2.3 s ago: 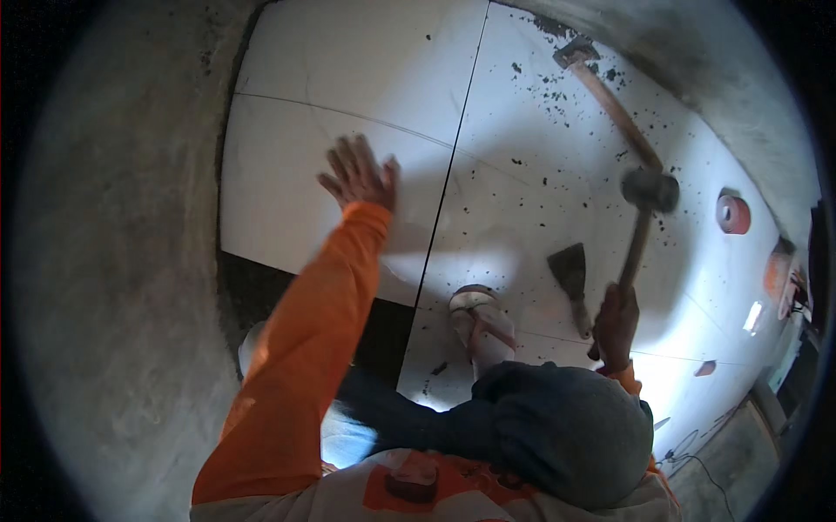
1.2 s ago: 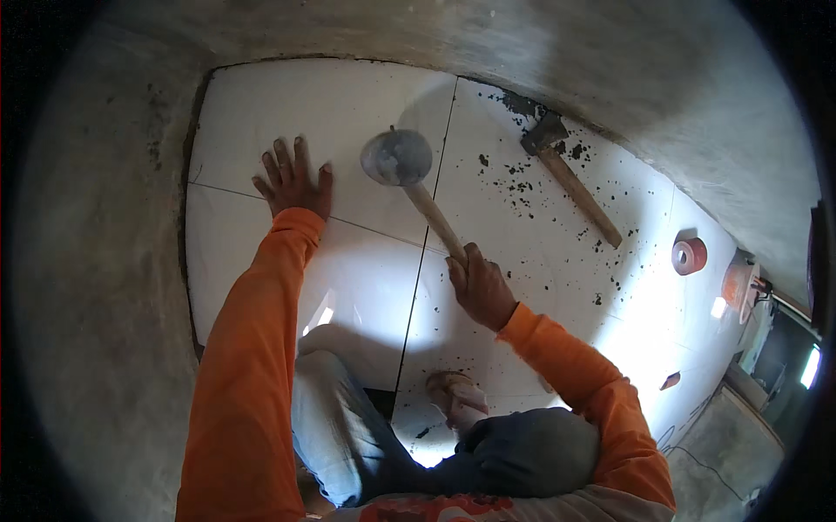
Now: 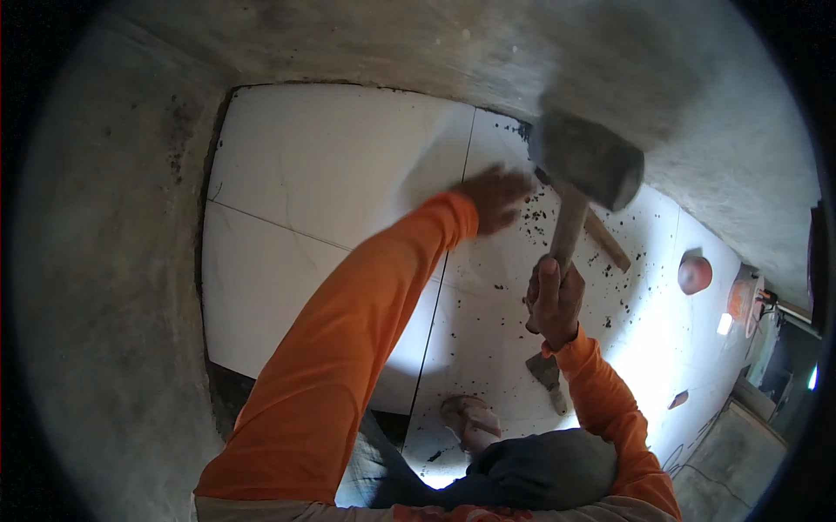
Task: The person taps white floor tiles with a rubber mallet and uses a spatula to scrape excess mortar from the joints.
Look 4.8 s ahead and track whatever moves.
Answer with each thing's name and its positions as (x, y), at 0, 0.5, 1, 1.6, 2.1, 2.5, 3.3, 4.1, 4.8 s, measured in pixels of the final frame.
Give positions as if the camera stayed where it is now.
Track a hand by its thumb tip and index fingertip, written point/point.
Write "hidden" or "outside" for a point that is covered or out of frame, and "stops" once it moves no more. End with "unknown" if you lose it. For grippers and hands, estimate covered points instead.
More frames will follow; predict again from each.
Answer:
rubber mallet with wooden handle: (575, 198) (393, 211) (366, 175) (470, 256) (328, 310) (333, 317) (623, 329) (612, 329) (612, 329)
metal spatula with wooden handle: (549, 378) (549, 378) (549, 378) (549, 378) (549, 378) (549, 378) (549, 378) (514, 347) (491, 173)
left hand: (514, 211)/(523, 178) (338, 161)/(312, 135) (295, 233)/(268, 212) (291, 305)/(260, 286) (354, 356)/(324, 336) (372, 367)/(344, 350) (441, 375)/(426, 342) (442, 312)/(447, 272) (360, 268)/(345, 235)
right hand: (549, 258)/(539, 275) (422, 268)/(437, 262) (400, 230)/(418, 231) (377, 218)/(412, 217) (348, 348)/(360, 307) (380, 353)/(404, 336) (617, 370)/(620, 374) (551, 385)/(564, 369) (506, 214)/(514, 216)

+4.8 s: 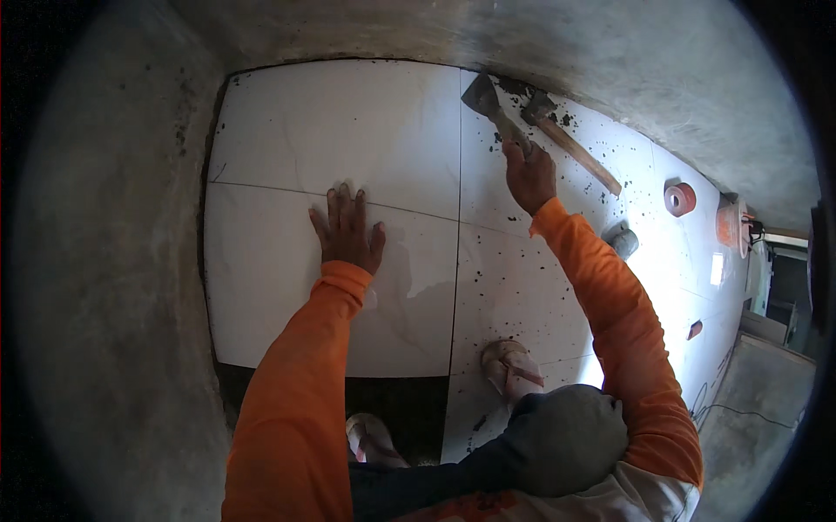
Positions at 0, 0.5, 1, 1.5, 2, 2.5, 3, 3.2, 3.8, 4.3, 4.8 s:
metal spatula with wooden handle: (491, 107) (476, 102) (477, 95) (460, 89) (464, 89) (464, 181) (471, 186) (474, 216) (472, 84) (468, 151) (477, 150)
left hand: (376, 225)/(359, 192) (324, 280)/(310, 249) (303, 311)/(279, 281) (309, 310)/(277, 284) (318, 306)/(286, 280) (311, 306)/(280, 279) (320, 300)/(290, 273) (321, 297)/(292, 269) (319, 301)/(290, 274) (313, 305)/(285, 277) (322, 301)/(293, 274)
right hand: (510, 142)/(515, 149) (475, 128)/(483, 122) (485, 120)/(488, 116) (455, 117)/(460, 118) (468, 121)/(471, 120) (468, 222)/(480, 219) (482, 223)/(486, 209) (478, 226)/(482, 205) (484, 122)/(491, 123) (476, 198)/(481, 183) (495, 190)/(498, 181)

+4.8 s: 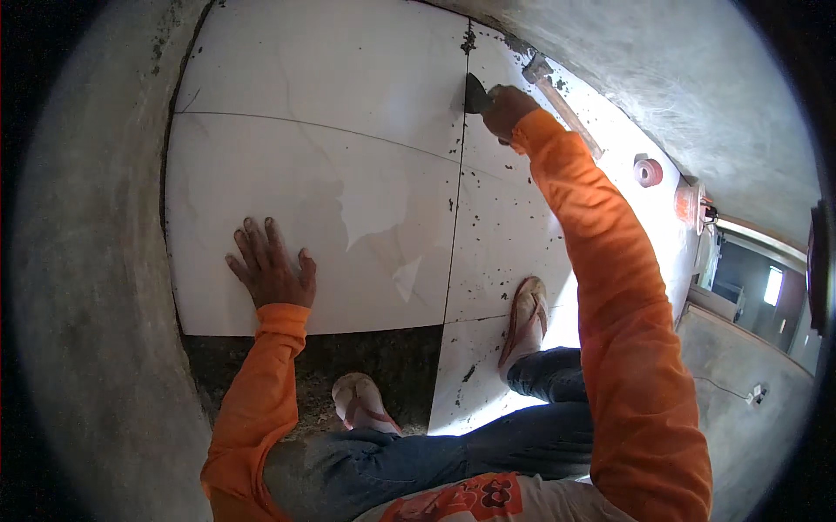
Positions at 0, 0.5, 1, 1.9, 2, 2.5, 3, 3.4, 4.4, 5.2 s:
metal spatula with wooden handle: (478, 97) (476, 78) (489, 75) (463, 110) (466, 112) (467, 106) (465, 102) (465, 80) (471, 79) (493, 46)
right hand: (493, 137)/(495, 129) (476, 114)/(478, 93) (492, 98)/(495, 87) (459, 144)/(472, 123) (458, 146)/(474, 122) (460, 137)/(474, 115) (464, 129)/(473, 112) (463, 113)/(468, 102) (470, 115)/(482, 91) (503, 66)/(504, 62)

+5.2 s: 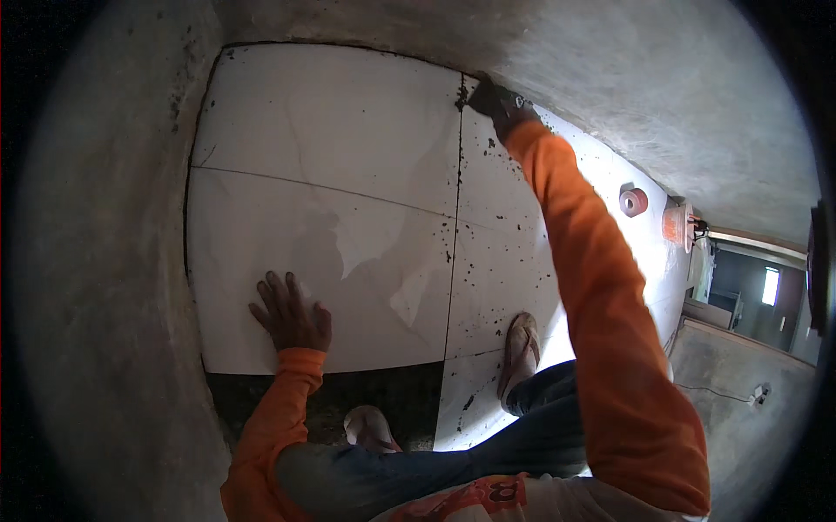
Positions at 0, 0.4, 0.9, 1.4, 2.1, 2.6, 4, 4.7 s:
metal spatula with wooden handle: (487, 100) (458, 206) (493, 255) (457, 324) (464, 395) (473, 423) (452, 421) (452, 421)
left hand: (316, 305)/(288, 275) (305, 302)/(279, 274) (309, 294)/(285, 269) (315, 310)/(291, 284) (353, 327)/(333, 297) (421, 409)/(423, 401) (442, 275)/(436, 232) (480, 180)/(480, 142)
right hand: (497, 121)/(497, 115) (460, 234)/(468, 218) (498, 275)/(509, 257) (460, 338)/(463, 323) (483, 410)/(479, 400) (494, 434)/(492, 416) (576, 275)/(591, 272) (510, 281)/(527, 259)

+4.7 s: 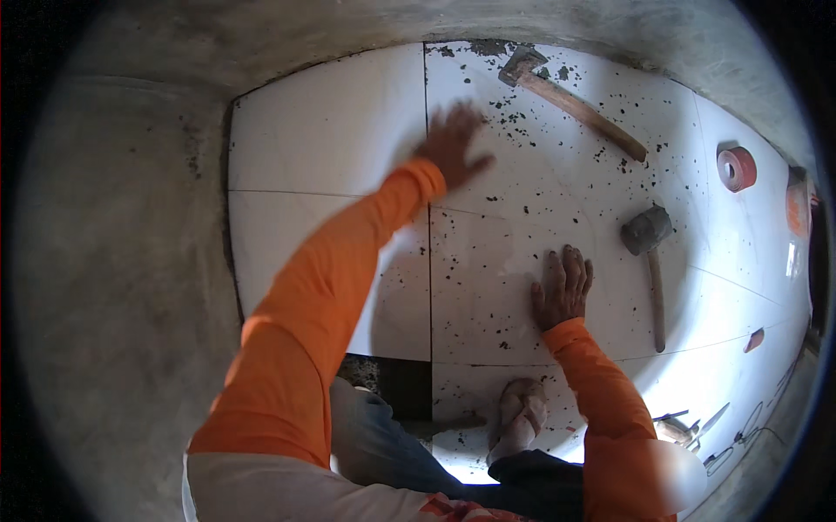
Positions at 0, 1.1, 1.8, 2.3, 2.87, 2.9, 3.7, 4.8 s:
rubber mallet with wooden handle: (650, 252) (642, 246) (532, 217) (364, 304) (322, 226) (320, 227) (299, 191) (311, 205)
left hand: (487, 156)/(478, 110) (442, 191)/(416, 154) (354, 290)/(343, 254) (308, 245)/(299, 226) (363, 287)/(337, 261) (368, 292)/(343, 265) unknown
right hand: (536, 281)/(555, 253) (634, 281)/(642, 278) (522, 302)/(520, 283) (418, 319)/(445, 301) (364, 277)/(389, 273) (363, 277)/(387, 271) (346, 241)/(368, 264) (345, 254)/(375, 238)

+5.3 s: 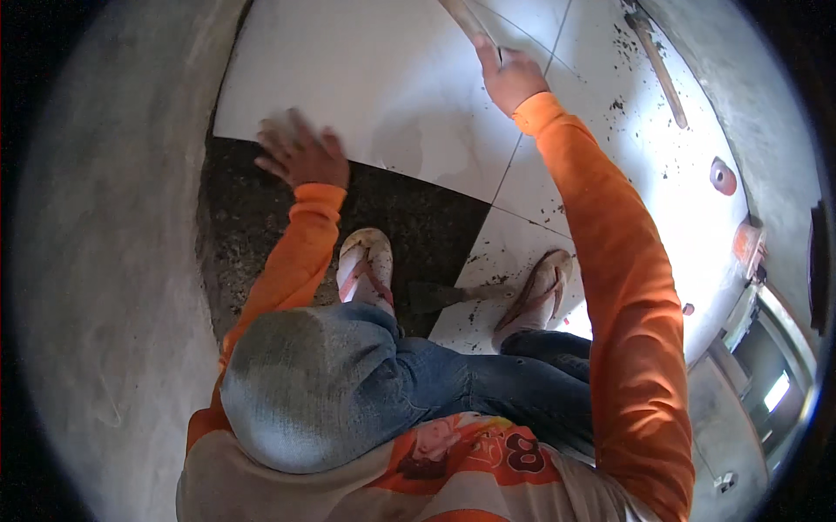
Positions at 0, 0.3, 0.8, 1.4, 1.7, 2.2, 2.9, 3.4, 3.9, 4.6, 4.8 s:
rubber mallet with wooden handle: (458, 13) (473, 18) outside outside outside (498, 7) outside outside outside outside outside
left hand: (313, 130)/(271, 122) (453, 167)/(451, 122) (474, 215)/(497, 187) (352, 66)/(301, 49) (353, 76)/(306, 56) (355, 78)/(306, 58) unknown
right hand: (480, 46)/(495, 59) (478, 53)/(491, 70) (472, 50)/(484, 66) (508, 3)/(516, 24) (504, 1)/(508, 38) (504, 28)/(526, 66) (490, 35)/(505, 70) (449, 7)/(467, 38) (473, 46)/(499, 66) (488, 43)/(513, 64) (491, 19)/(504, 53)

